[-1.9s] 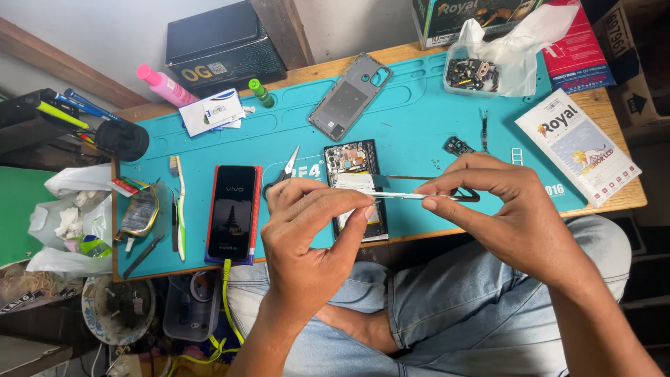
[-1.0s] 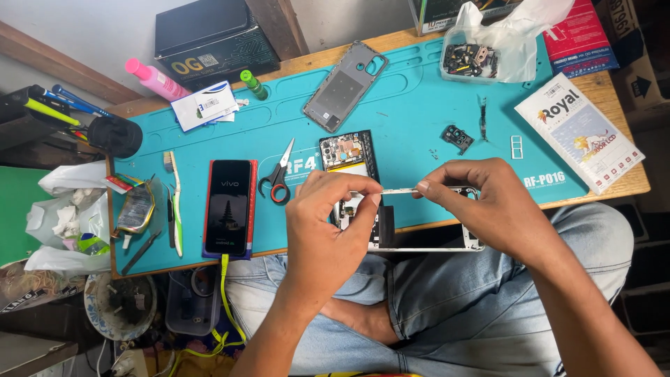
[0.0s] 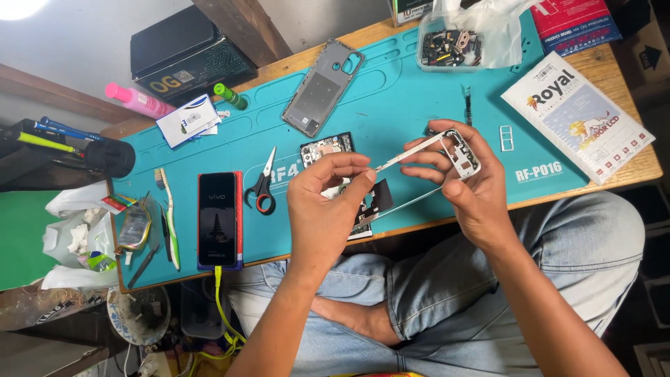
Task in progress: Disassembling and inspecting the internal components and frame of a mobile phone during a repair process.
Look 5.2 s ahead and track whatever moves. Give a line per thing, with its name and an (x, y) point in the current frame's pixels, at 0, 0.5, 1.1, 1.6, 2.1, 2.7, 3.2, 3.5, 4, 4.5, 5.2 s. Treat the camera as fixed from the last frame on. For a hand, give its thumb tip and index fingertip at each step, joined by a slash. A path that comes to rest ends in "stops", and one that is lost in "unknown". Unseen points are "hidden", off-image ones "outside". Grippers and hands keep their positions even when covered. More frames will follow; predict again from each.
white phone mid-frame: (406, 184) (389, 185) (396, 183) (397, 189) (400, 189) (406, 179) (432, 182) (433, 179) (414, 158) stops
left hand: (370, 179)/(368, 163) (375, 165)/(373, 150) (381, 169)/(381, 161) (381, 173)/(385, 169) (378, 166)/(384, 164) (358, 158)/(362, 154) (269, 209)/(267, 204) (266, 220)/(262, 216) (261, 217)/(265, 216) (271, 221)/(266, 217) (253, 223)/(246, 218)
right hand: (441, 186)/(433, 123) (412, 212)/(429, 137) (435, 195)/(436, 131) (437, 198)/(431, 131) (445, 192)/(433, 130) (447, 183)/(451, 117) (437, 230)/(481, 167) (436, 232)/(476, 168) (427, 208)/(454, 160) (428, 216)/(458, 163) (343, 179)/(345, 151)

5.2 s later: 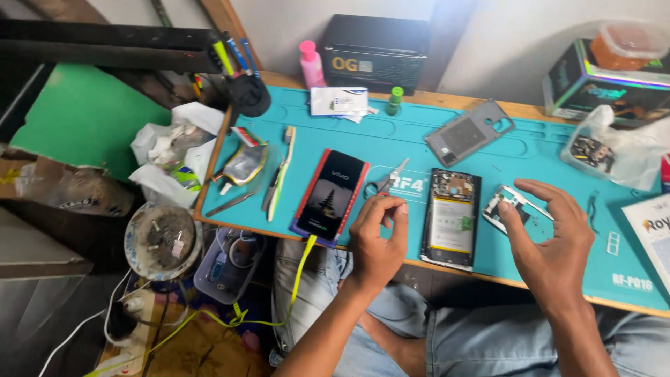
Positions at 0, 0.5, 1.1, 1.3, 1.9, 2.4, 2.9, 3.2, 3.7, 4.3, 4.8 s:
bronze precision screwdriver: hidden hidden hidden hidden hidden (287, 89) (350, 189) (419, 235) (617, 262) (594, 243) (587, 240)
colourful foil pouch: (244, 161) (244, 161) (249, 157) (250, 156) (263, 160) stops
left hand: (401, 211)/(403, 204) (211, 209)/(212, 207) (194, 207)/(194, 205) (195, 213)/(194, 212) (184, 211)/(184, 209) (187, 209)/(188, 204) (293, 187)/(298, 183) (402, 219)/(408, 210) (420, 218)/(424, 211) (423, 221)/(430, 214) (423, 221)/(429, 215)
right hand: (504, 210)/(519, 189) (373, 192)/(375, 184) (202, 194)/(202, 187) (207, 197)/(210, 191) (200, 155)/(186, 146) (321, 72)/(320, 68) (392, 192)/(383, 186) (428, 249)/(405, 247) (621, 278)/(612, 267) (608, 258)/(603, 240) (600, 254)/(596, 237)

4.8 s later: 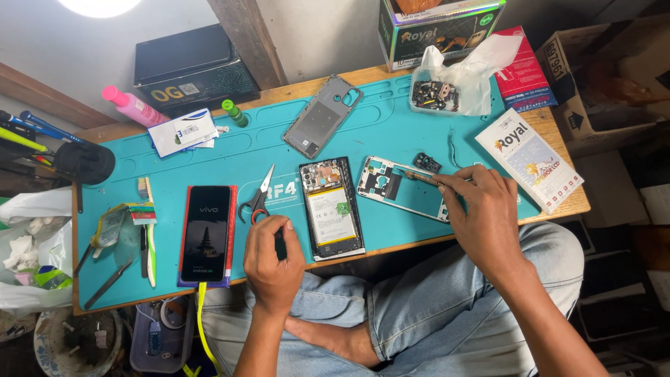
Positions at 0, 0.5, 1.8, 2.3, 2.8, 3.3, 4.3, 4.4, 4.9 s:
white phone mid-frame: (405, 190) (405, 190) (404, 185) (402, 158) (402, 159) (418, 167) (409, 168) stops
bronze precision screwdriver: (431, 181) (445, 197) (527, 201) (487, 189) (498, 199) (544, 178) (394, 205) (392, 206) (403, 136)
left hand: (287, 226)/(285, 220) (286, 219)/(289, 217) (421, 224)/(430, 212) (431, 183)/(435, 184) (425, 191)/(433, 186) (433, 209)/(444, 195) (289, 239)/(292, 241) (290, 240)/(293, 242) (267, 211)/(272, 207)
right hand: (444, 190)/(437, 176) (458, 201)/(450, 193) (530, 212)/(527, 199) (497, 195)/(493, 190) (507, 210)/(497, 198) (549, 193)/(549, 180) (404, 206)/(393, 199) (399, 206)/(391, 199) (411, 137)/(400, 131)

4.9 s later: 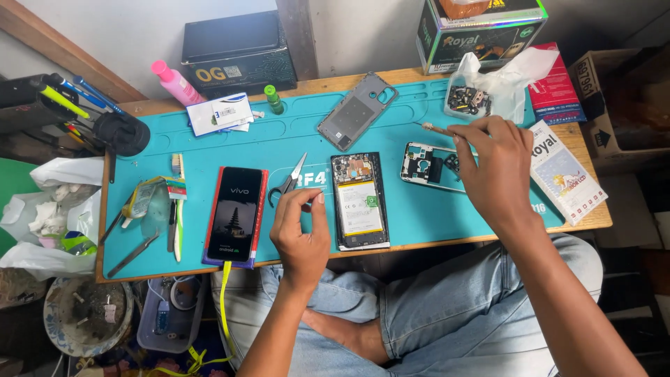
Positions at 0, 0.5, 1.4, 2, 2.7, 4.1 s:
bronze precision screwdriver: (452, 134) (440, 127) stops
clear plastic tub of spare parts: (469, 99) (469, 99) (472, 101) (425, 213) stops
left hand: (317, 193)/(322, 189) (315, 190)/(319, 186) (326, 198)/(324, 191) (325, 198)/(323, 191) (325, 191)/(328, 189) (439, 237)/(428, 205)
right hand: (459, 136)/(449, 129) (444, 132)/(441, 117) (503, 103)/(520, 112) (455, 211)/(468, 225) (434, 237)/(448, 184) (431, 229)/(454, 183)

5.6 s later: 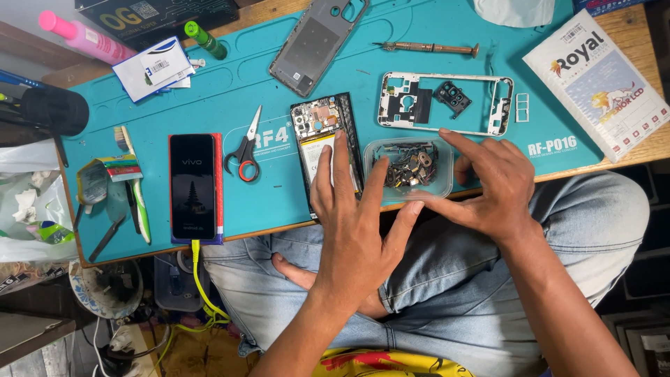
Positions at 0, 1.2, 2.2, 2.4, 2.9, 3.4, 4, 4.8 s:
left hand: (418, 206)/(390, 159) (421, 194)/(404, 150) (418, 192)/(404, 157) (399, 186)/(398, 156) (388, 178)/(395, 154) (408, 183)/(413, 153) (419, 187)/(412, 149) (419, 181)/(407, 157)

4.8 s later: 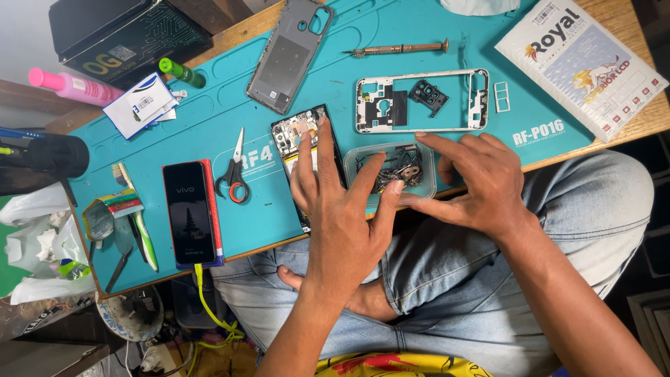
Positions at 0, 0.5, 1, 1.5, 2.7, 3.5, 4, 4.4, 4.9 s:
left hand: (398, 185)/(386, 160) (381, 168)/(380, 160) (383, 176)/(381, 168) (329, 185)/(334, 157) (335, 195)/(339, 178) (378, 197)/(380, 174) (375, 195)/(378, 185) (385, 169)/(384, 165) (382, 176)/(380, 174)

